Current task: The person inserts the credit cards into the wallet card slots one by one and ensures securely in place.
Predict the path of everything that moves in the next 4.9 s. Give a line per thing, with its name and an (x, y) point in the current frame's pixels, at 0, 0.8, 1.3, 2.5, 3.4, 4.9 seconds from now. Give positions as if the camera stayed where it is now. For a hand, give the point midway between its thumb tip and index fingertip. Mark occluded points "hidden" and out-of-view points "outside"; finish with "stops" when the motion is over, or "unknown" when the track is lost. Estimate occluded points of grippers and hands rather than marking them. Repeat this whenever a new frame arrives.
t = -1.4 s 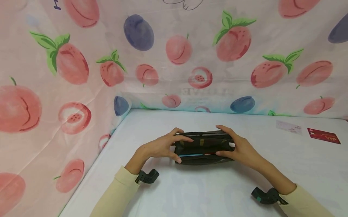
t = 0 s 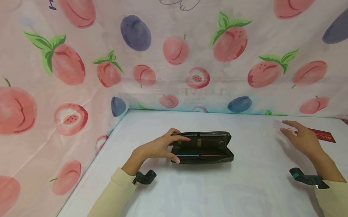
pale pink patterned card: (284, 127) (282, 129) (278, 132) (278, 131) (260, 124) (216, 140)
right hand: (282, 125) (286, 131) (287, 132) (285, 129) (267, 123) (223, 137)

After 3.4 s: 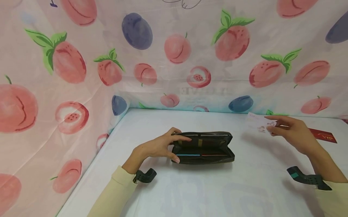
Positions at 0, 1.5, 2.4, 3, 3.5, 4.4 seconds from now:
pale pink patterned card: (262, 124) (217, 139) (201, 150) (197, 157) (198, 160) (197, 161)
right hand: (268, 123) (224, 136) (210, 148) (208, 160) (210, 164) (209, 167)

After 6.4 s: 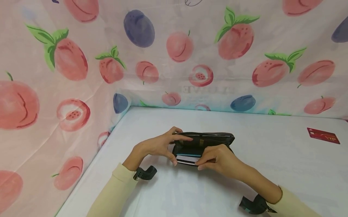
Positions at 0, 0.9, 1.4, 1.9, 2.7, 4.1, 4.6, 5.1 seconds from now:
right hand: (198, 166) (197, 164) (200, 161) (201, 159) (200, 158) unknown

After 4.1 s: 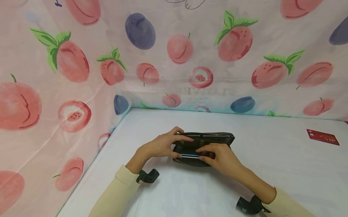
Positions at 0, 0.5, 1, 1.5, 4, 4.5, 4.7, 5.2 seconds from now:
red VIP card: (323, 137) (323, 137) (323, 137) (323, 137) hidden (303, 137) (296, 137) (279, 139)

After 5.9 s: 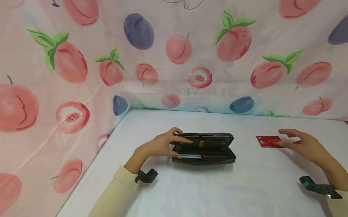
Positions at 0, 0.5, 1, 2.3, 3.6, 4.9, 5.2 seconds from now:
red VIP card: (270, 142) (270, 142) (271, 141) (266, 134) (248, 135) (216, 156) (216, 162)
right hand: (277, 137) (275, 140) (275, 140) (271, 133) (255, 134) (229, 158) (228, 167)

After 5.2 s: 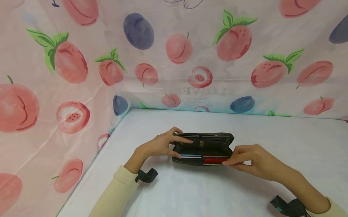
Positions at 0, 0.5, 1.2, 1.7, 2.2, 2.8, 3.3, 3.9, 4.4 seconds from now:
right hand: (229, 167) (226, 171) (224, 171) (224, 170) (230, 168) (228, 172) (226, 173) (227, 174) (228, 176)

